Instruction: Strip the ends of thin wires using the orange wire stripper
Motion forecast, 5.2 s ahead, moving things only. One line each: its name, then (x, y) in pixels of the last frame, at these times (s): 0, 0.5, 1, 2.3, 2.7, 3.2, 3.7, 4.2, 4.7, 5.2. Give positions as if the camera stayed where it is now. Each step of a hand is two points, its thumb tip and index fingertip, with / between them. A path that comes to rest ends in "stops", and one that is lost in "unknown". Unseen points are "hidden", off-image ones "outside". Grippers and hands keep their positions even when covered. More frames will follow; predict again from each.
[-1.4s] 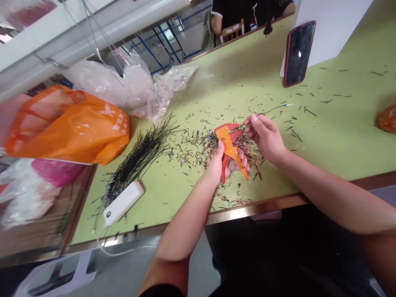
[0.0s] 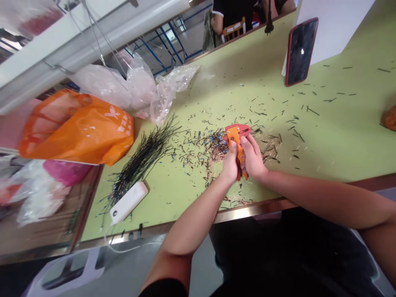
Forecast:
orange wire stripper: (236, 144) (238, 150) (230, 148) (228, 146) (229, 146) (224, 146) (231, 147) (193, 142) (223, 147) (232, 150)
thin black wire with blue tip: (255, 120) (253, 120) (262, 115) (249, 125) (249, 126) (261, 115) (270, 114) (323, 80) (273, 110) (265, 116)
left hand: (229, 137)/(242, 157) (231, 138)/(246, 162) (220, 136)/(238, 160) (224, 140)/(237, 162) (226, 141)/(237, 163) (218, 136)/(232, 164) (224, 140)/(237, 165) (182, 133)/(204, 151) (216, 136)/(233, 160) (225, 149)/(242, 166)

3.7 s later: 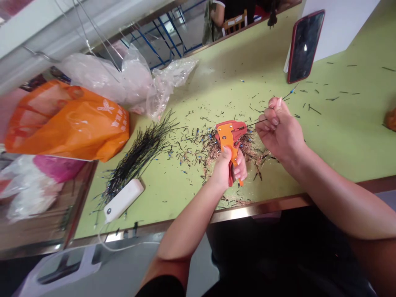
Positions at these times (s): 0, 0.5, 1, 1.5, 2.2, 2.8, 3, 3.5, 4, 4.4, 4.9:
orange wire stripper: (230, 145) (190, 139) (221, 146) (230, 148) (227, 148) (231, 146) (232, 147) (235, 147) (212, 144) (227, 150) (231, 153)
thin black wire with blue tip: (271, 111) (327, 77) (274, 107) (265, 114) (263, 115) (271, 113) (271, 114) (277, 112) (282, 100) (255, 120) (245, 124)
left hand: (222, 138)/(235, 165) (178, 130)/(201, 149) (213, 134)/(231, 159) (223, 147)/(240, 165) (233, 144)/(236, 164) (229, 138)/(240, 162) (229, 138)/(241, 164) (237, 143)/(242, 164) (214, 138)/(220, 153) (228, 152)/(236, 165) (223, 150)/(238, 170)
right hand: (273, 92)/(262, 105) (323, 66)/(326, 75) (280, 82)/(273, 100) (270, 92)/(259, 106) (264, 95)/(261, 108) (280, 85)/(277, 102) (285, 82)/(280, 99) (291, 80)/(285, 93) (292, 73)/(291, 83) (255, 99)/(252, 110) (244, 108)/(243, 120)

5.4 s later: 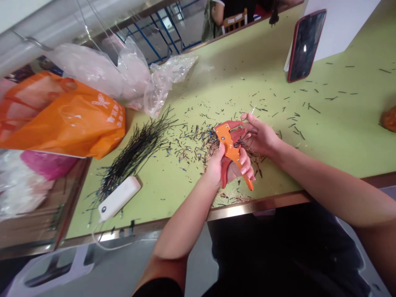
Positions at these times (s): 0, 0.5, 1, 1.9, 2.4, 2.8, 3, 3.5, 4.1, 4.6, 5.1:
orange wire stripper: (230, 147) (229, 146) (231, 146) (227, 142) (220, 141) (208, 134) (203, 132) (225, 144) (232, 146) stops
thin black wire with blue tip: (244, 121) (243, 123) (244, 124) (247, 124) (267, 114) (266, 115) (268, 114) (267, 112) (265, 113) (263, 116) (262, 116)
left hand: (222, 142)/(236, 163) (224, 137)/(235, 163) (222, 139)/(233, 164) (218, 128)/(230, 159) (219, 139)/(215, 128) (211, 135)/(206, 122) (212, 131)/(204, 120) (228, 135)/(244, 144) (235, 142)/(248, 152) (237, 141)/(241, 157) (234, 135)/(239, 154)

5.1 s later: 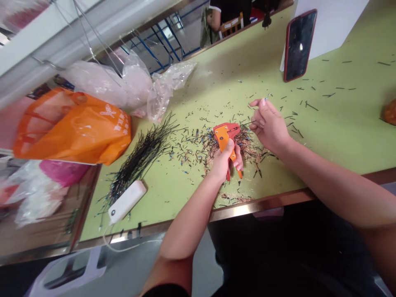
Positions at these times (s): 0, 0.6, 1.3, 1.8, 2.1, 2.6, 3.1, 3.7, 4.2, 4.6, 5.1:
orange wire stripper: (228, 145) (197, 141) (229, 150) (230, 150) (230, 148) (229, 146) (233, 148) (231, 147) (230, 146) (228, 145) (227, 149)
thin black wire with blue tip: (257, 116) (321, 78) (243, 123) (243, 122) (243, 122) (265, 110) (255, 118) (256, 119) (253, 118) (258, 116) (245, 122)
left hand: (231, 136)/(237, 155) (187, 129)/(209, 142) (221, 140)/(244, 153) (220, 137)/(239, 159) (218, 135)/(236, 158) (222, 134)/(238, 153) (229, 141)/(242, 156) (228, 139)/(239, 158) (221, 132)/(237, 157) (211, 133)/(234, 156) (211, 134)/(233, 158)
right hand: (260, 90)/(253, 105) (339, 71)/(326, 69) (244, 104)/(243, 117) (242, 108)/(239, 120) (242, 107)/(239, 121) (268, 84)/(259, 99) (259, 92)/(254, 108) (256, 95)/(252, 109) (256, 95)/(249, 111) (264, 89)/(261, 104) (245, 103)/(246, 116)

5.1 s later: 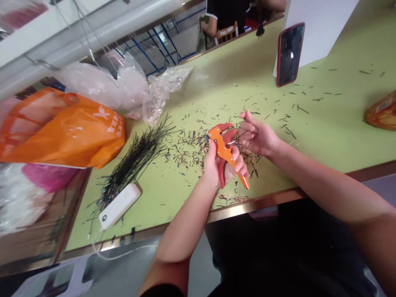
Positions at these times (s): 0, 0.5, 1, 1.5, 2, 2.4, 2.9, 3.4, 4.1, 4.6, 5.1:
orange wire stripper: (224, 150) (228, 153) (227, 152) (228, 150) (221, 145) (231, 148) (213, 139) (215, 139) stops
thin black wire with blue tip: (242, 124) (237, 128) (236, 129) (237, 129) (248, 120) (249, 119) (249, 121) (244, 128) (237, 140) (234, 146) (234, 144)
left hand: (209, 135)/(231, 159) (213, 138)/(234, 158) (215, 138)/(232, 164) (217, 136)/(234, 165) (210, 131)/(230, 156) (224, 135)/(249, 148) (213, 145)/(225, 133) (214, 144)/(227, 133) (214, 141)/(226, 133) stops
right hand: (242, 106)/(243, 118) (236, 112)/(236, 127) (233, 117)/(234, 130) (234, 117)/(233, 130) (247, 102)/(245, 114) (249, 100)/(245, 114) (251, 100)/(244, 117) (242, 125)/(236, 137) (234, 139)/(226, 147) (231, 147)/(225, 152) (231, 143)/(226, 148)

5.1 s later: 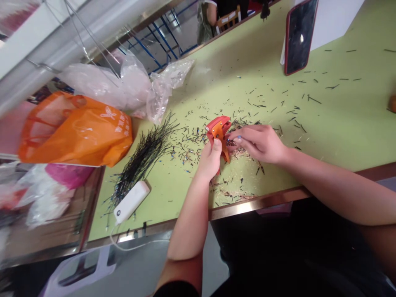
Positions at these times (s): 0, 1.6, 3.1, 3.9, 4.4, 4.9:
orange wire stripper: (220, 136) hidden (209, 142) stops
thin black wire with blue tip: (239, 140) (258, 112) (258, 132) (252, 140) stops
right hand: (236, 140)/(230, 145) (258, 97)/(247, 114) (239, 129)/(240, 131) (236, 141)/(240, 141) (234, 145)/(236, 142) (234, 146)/(232, 139)

